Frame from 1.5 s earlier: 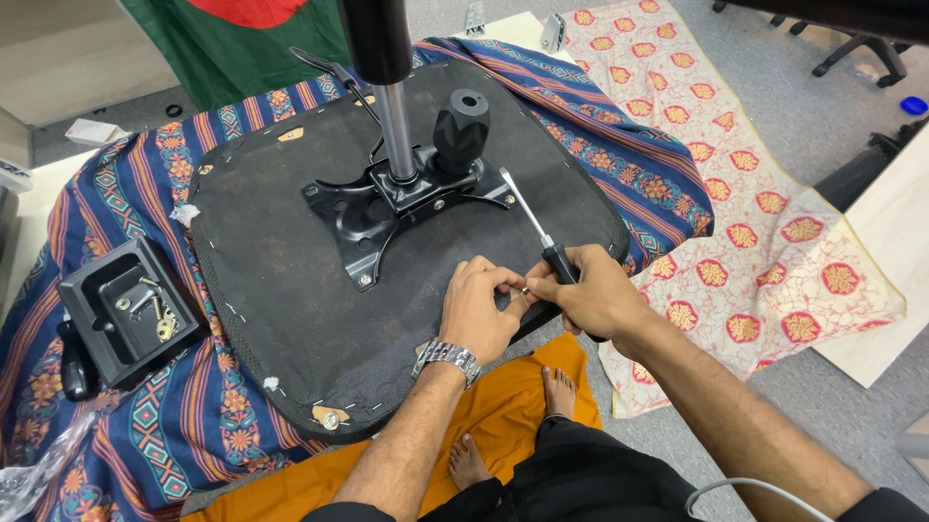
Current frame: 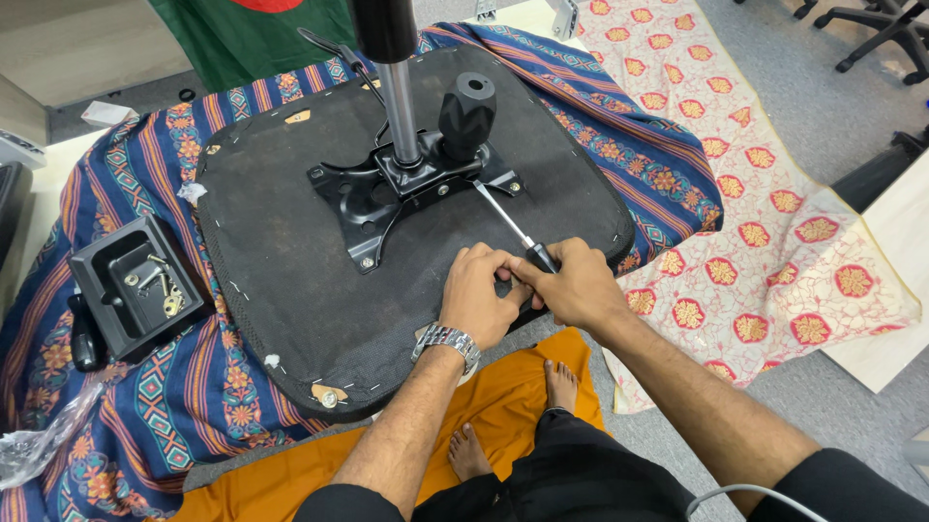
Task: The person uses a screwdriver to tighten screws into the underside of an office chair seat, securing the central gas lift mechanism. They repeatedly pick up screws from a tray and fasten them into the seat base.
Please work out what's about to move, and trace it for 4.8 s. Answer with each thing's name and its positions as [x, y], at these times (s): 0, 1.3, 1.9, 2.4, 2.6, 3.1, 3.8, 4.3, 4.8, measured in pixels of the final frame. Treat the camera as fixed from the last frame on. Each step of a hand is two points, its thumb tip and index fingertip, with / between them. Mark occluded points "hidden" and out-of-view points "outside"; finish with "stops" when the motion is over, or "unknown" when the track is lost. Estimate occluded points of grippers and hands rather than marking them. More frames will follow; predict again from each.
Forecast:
black-handled screwdriver: [536, 252] [534, 243] [547, 248] [533, 246] [534, 240] [519, 246] [534, 236] [579, 215] [569, 185]
right hand: [511, 263]/[533, 290] [502, 275]/[533, 279] [528, 280]/[540, 284] [515, 273]/[527, 280] [520, 270]/[529, 277] [496, 267]/[537, 279] [519, 272]/[547, 274] [572, 234]/[584, 207] [553, 208]/[560, 166]

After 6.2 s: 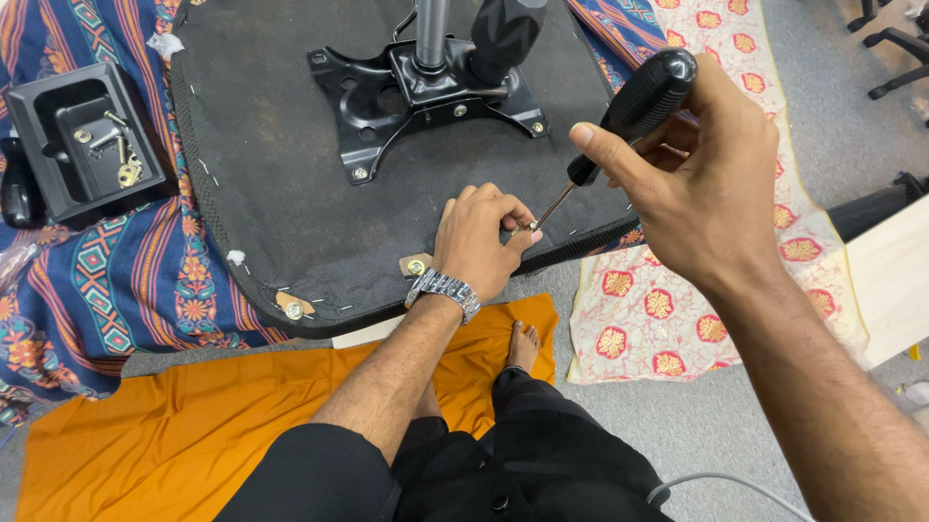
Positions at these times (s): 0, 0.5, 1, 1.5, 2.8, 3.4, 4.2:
black-handled screwdriver: [617, 130] [630, 128] [619, 137] [661, 128] [672, 133] [676, 134] [651, 133]
right hand: [585, 130]/[631, 115] [591, 127]/[640, 110] [582, 137]/[637, 127] [623, 124]/[684, 117] [627, 156]/[642, 140] [634, 163]/[653, 139] [611, 163]/[637, 139]

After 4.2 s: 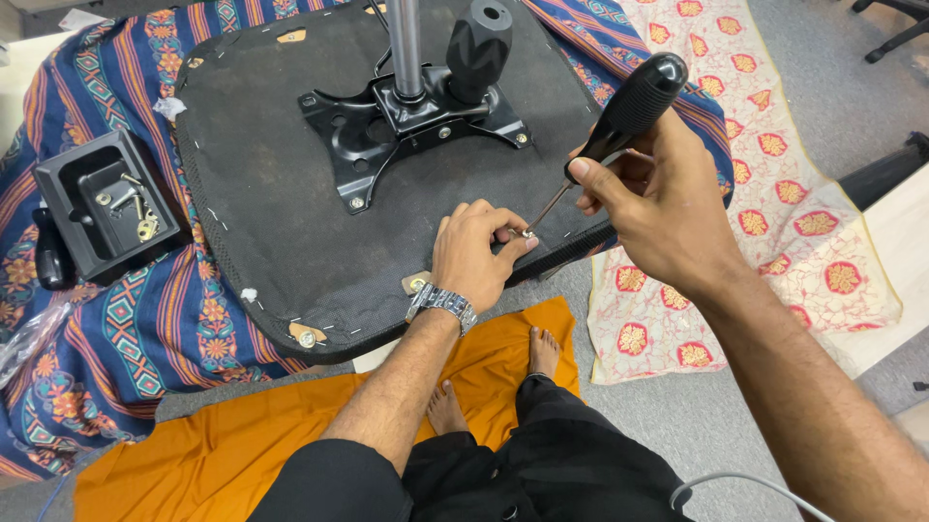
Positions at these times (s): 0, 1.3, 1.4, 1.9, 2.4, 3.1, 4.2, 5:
black-handled screwdriver: [613, 135] [580, 153] [583, 158] [590, 146] [591, 170] [586, 164] [593, 164] [581, 137]
right hand: [579, 168]/[602, 142] [533, 201]/[576, 195] [534, 201]/[580, 192] [554, 189]/[555, 167] [538, 208]/[563, 187] [535, 201]/[581, 188] [546, 203]/[576, 174] [549, 169]/[558, 161]

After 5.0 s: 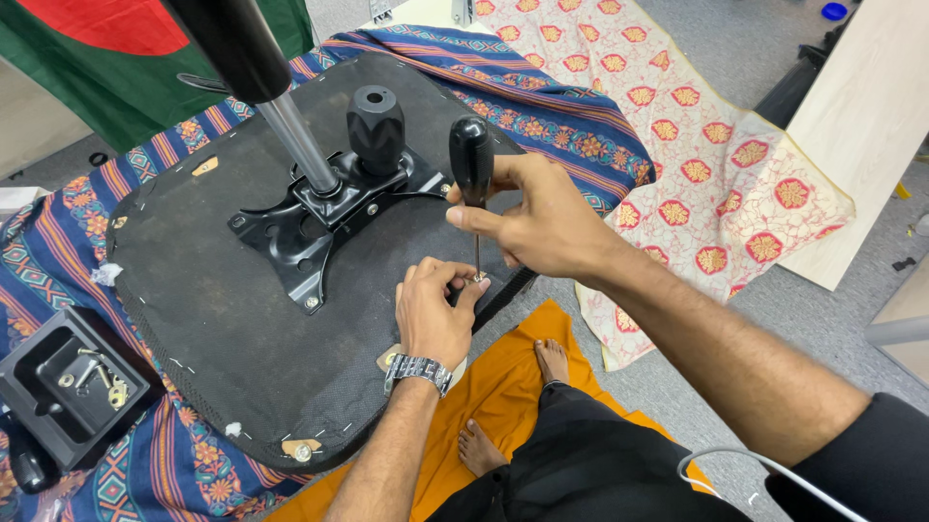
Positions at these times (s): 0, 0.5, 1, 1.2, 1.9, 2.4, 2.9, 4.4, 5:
black-handled screwdriver: [472, 181] [477, 200] [487, 197] [495, 199] [501, 201] [491, 189] [471, 193] [469, 209] [503, 191]
small metal screw: [478, 278] [478, 278] [476, 279] [476, 279] [475, 275] [475, 274] [475, 276] [464, 287] [461, 288]
right hand: [454, 221]/[463, 208] [447, 250]/[493, 220] [477, 253]/[467, 224] [472, 248]/[484, 224] [491, 252]/[474, 216] [470, 240]/[514, 217] [458, 238]/[453, 216] [472, 256]/[482, 232] [518, 216]/[467, 234]

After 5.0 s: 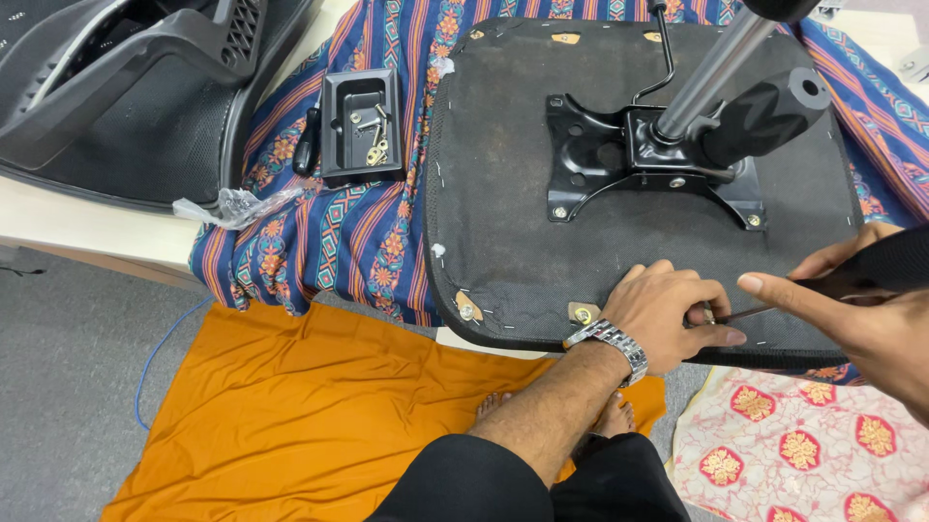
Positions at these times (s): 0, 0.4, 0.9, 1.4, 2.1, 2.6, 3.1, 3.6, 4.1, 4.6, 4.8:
black-handled screwdriver: [849, 278] [856, 276] [840, 271] [898, 283] [897, 241] [886, 258] [881, 276] [869, 292] [899, 273] [902, 285] [899, 274]
small metal screw: [710, 318] [716, 317] [717, 315] [718, 317] [719, 316] [728, 315] [719, 310] [725, 310] [731, 309] [744, 315] [748, 318]
left hand: [743, 348]/[717, 326] [736, 335]/[721, 324] [743, 335]/[729, 323] [745, 337]/[728, 330] [741, 331]/[731, 325] [748, 337]/[733, 323] [743, 326]/[730, 322] [749, 326]/[733, 316] [741, 321]/[740, 318] stops
right hand: [828, 311]/[760, 280] [764, 280]/[786, 290] [777, 307]/[798, 313] [792, 306]/[831, 302] [849, 240]/[872, 215] [893, 255]/outside outside [896, 261]/outside [903, 276]/outside [903, 277]/outside [879, 291]/[888, 276]

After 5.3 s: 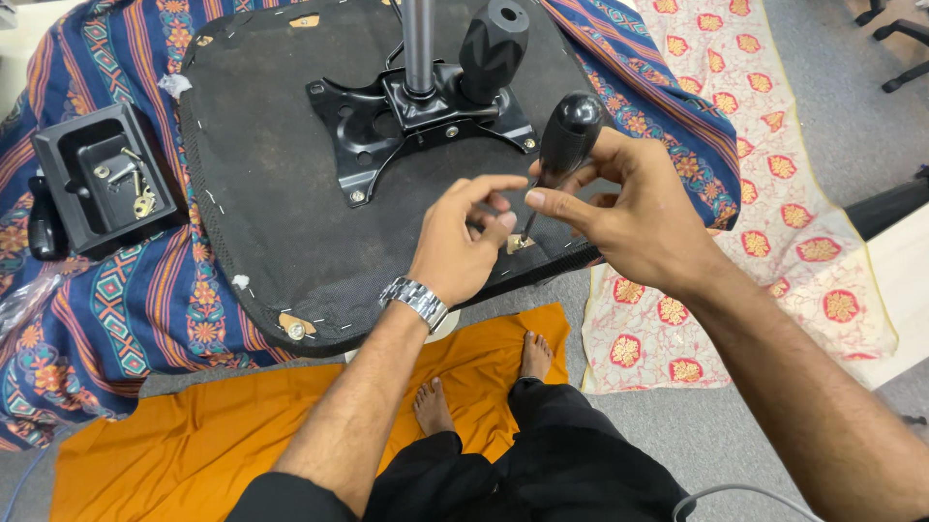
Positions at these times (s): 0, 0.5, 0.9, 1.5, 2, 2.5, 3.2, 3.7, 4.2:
black-handled screwdriver: [560, 152] [577, 166] [597, 143] [602, 154] [582, 129] [613, 142] [587, 146] [586, 157] [593, 146]
left hand: [509, 221]/[523, 186] [603, 124]/[611, 113] [653, 142]/[623, 106] [630, 105]/[622, 121] [645, 111]/[597, 97] [628, 79]/[635, 91] [651, 138]/[610, 105] [637, 169]/[606, 125] [651, 146]/[599, 108]
right hand: [533, 203]/[539, 182] [539, 211]/[536, 162] [555, 204]/[563, 162] [552, 202]/[571, 191] [567, 181]/[577, 159] [565, 208]/[589, 201] [560, 201]/[586, 197] [564, 200]/[581, 201] [563, 194]/[569, 175]

